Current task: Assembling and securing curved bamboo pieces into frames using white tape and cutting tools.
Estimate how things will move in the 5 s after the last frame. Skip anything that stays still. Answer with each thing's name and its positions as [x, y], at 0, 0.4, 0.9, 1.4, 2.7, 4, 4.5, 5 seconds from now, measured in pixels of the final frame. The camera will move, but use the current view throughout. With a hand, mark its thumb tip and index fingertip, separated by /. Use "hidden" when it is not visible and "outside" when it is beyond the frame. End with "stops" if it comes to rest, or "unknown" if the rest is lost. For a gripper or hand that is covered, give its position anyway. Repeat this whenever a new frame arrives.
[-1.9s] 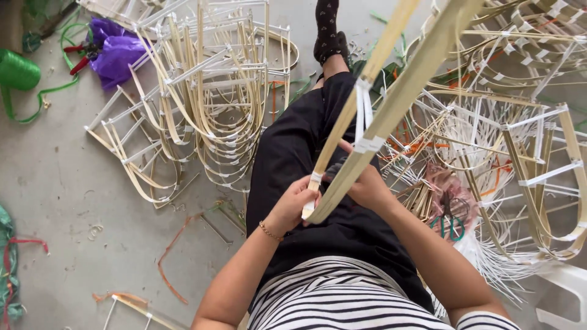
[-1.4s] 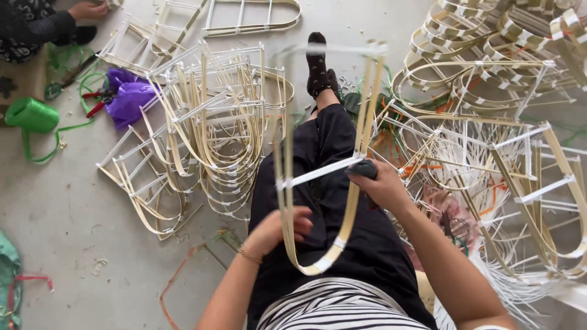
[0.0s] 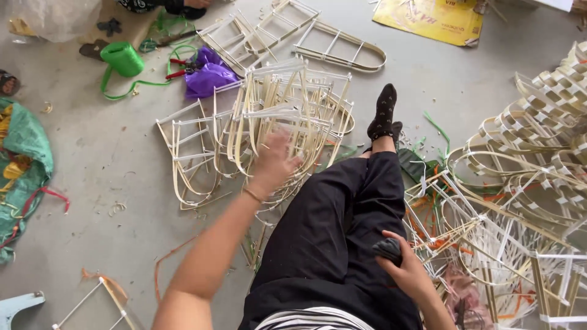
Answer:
small dark grey pad: [388, 249] [451, 290] outside outside stops
U-shaped bamboo frame with white crossbars: hidden hidden [436, 246] [437, 239] [416, 197] [501, 251] [484, 253] [494, 227]
left hand: [302, 164]/[285, 132] [342, 235]/[344, 212] [339, 234]/[341, 215] [337, 234]/[339, 218] [366, 206]/[375, 203] [360, 227]/[365, 211] [360, 178]/[373, 179] [372, 140]/[380, 135]
right hand: [378, 260]/[384, 234] [437, 291]/[440, 283] [450, 325]/[474, 324] [399, 253]/[408, 257] [422, 289]/[410, 295] [511, 261]/[479, 240] [468, 275]/[446, 255] [461, 280]/[444, 248]

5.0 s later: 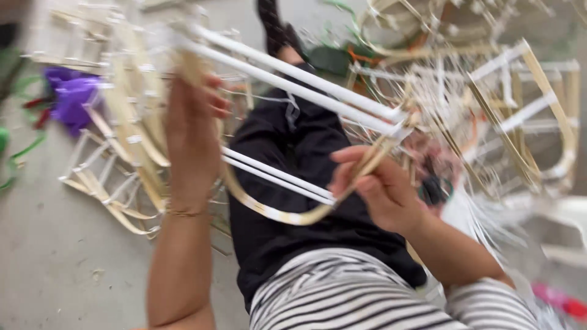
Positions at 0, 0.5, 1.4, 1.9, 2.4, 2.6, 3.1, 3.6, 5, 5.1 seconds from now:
U-shaped bamboo frame with white crossbars: [289, 147] [228, 238] [272, 259] [251, 272] [275, 284] [273, 283] [280, 285] [279, 294] [260, 231] [256, 219]
red-handled pruning shears: hidden [403, 201] [396, 192] [370, 210] [403, 203] [410, 177] [349, 219] [349, 215] [360, 173] [356, 159]
left hand: [197, 91]/[213, 76] [263, 179]/[268, 191] [298, 178]/[306, 171] [278, 185]/[287, 181] [293, 189]/[302, 191] [299, 193]/[312, 181] [304, 197]/[317, 190] [305, 197]/[315, 192] [239, 142]/[238, 127] [226, 139]/[216, 116]
right hand: [361, 182]/[339, 157] [416, 179]/[416, 178] [401, 187]/[403, 186] [389, 200]/[381, 191] [397, 220]/[398, 195] [403, 207]/[395, 177] [354, 244]/[352, 229] [357, 241]/[338, 196] [351, 191]/[346, 180] [351, 178]/[342, 167]

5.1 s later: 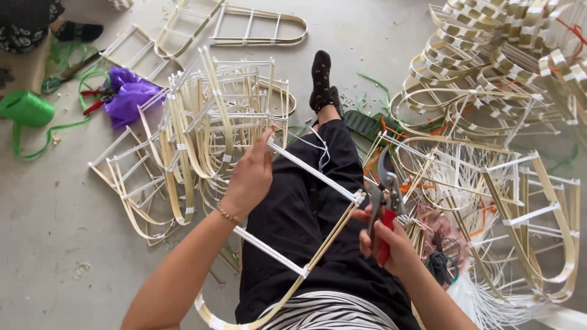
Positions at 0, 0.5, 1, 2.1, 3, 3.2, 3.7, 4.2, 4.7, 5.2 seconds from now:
U-shaped bamboo frame with white crossbars: [277, 240] [287, 271] [262, 288] [312, 186] [346, 202] [295, 150] [201, 121] [221, 112] [189, 107] [209, 113]
red-handled pruning shears: [384, 208] [393, 207] [359, 248] [344, 266] stops
U-shaped bamboo frame with white crossbars: [397, 176] [397, 176] [397, 176] [397, 176] [397, 176] [397, 176] [397, 176] [397, 176] [397, 176] [394, 192]
left hand: [276, 160]/[273, 137] [354, 250]/[366, 223] [309, 207]/[319, 195] [265, 120]/[260, 107] [308, 224]/[300, 185] [256, 165]/[241, 133] [281, 178]/[280, 152] [268, 162]/[263, 148] [222, 139]/[210, 123] [321, 300]/[313, 298]
right hand: [377, 224]/[367, 212] [387, 222]/[374, 209] [379, 267]/[368, 240] [337, 247]/[335, 219] [347, 235]/[341, 234] [360, 245]/[352, 219] [360, 217]/[354, 208] [387, 213]/[391, 206] [391, 221]/[392, 216] [400, 216]/[400, 211]

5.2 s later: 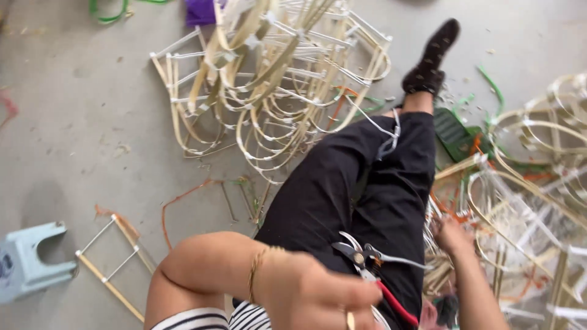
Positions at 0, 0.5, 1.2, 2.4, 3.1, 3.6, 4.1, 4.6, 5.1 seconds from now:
U-shaped bamboo frame with white crossbars: [459, 206] outside [531, 224] [445, 195] [457, 207] [513, 301] [401, 198] [402, 207] [412, 213]
left hand: [372, 310]/[364, 305] outside [391, 171]/[399, 157] [362, 159]/[368, 156] [372, 202]/[377, 174] [416, 225]/[422, 216] [369, 220]/[367, 208] [343, 243]/[335, 237] [344, 244]/[334, 239]
right hand: [435, 225]/[436, 220] outside [586, 240]/[526, 202] [416, 264]/[414, 233] [428, 235]/[425, 234] [396, 225]/[386, 213] [394, 313]/[388, 292] [349, 250]/[357, 246] [348, 251]/[350, 247]

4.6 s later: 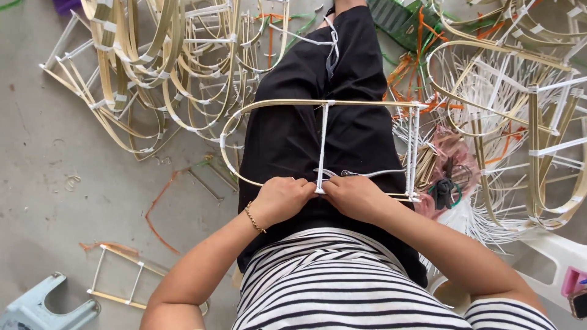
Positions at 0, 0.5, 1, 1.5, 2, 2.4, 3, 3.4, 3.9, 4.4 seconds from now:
U-shaped bamboo frame with white crossbars: [323, 149] [323, 148] [315, 155] [311, 130] [318, 137] [318, 129] [346, 97] [342, 108] [341, 128] [352, 144]
left hand: [315, 195]/[306, 192] [317, 196]/[306, 195] [309, 108]/[308, 94] [314, 167]/[308, 164] [315, 184]/[308, 184] [320, 172]/[311, 173] [251, 101]/[266, 137] [255, 111]/[268, 149] [250, 115]/[279, 137] [284, 50]/[286, 35]
right hand: [324, 199]/[330, 192] [324, 200]/[326, 195] [327, 206]/[324, 195] [346, 185]/[347, 156] [326, 186]/[332, 181] [331, 180]/[330, 162] [390, 146]/[379, 124] [386, 146]/[380, 124] [388, 160]/[420, 107] [432, 138]/[430, 107]

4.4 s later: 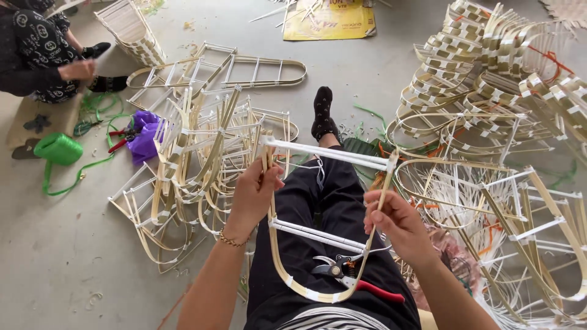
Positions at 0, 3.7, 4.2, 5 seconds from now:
red-handled pruning shears: [349, 275] [349, 275] [348, 277] [368, 289]
U-shaped bamboo frame with white crossbars: [323, 225] hidden hidden [266, 246]

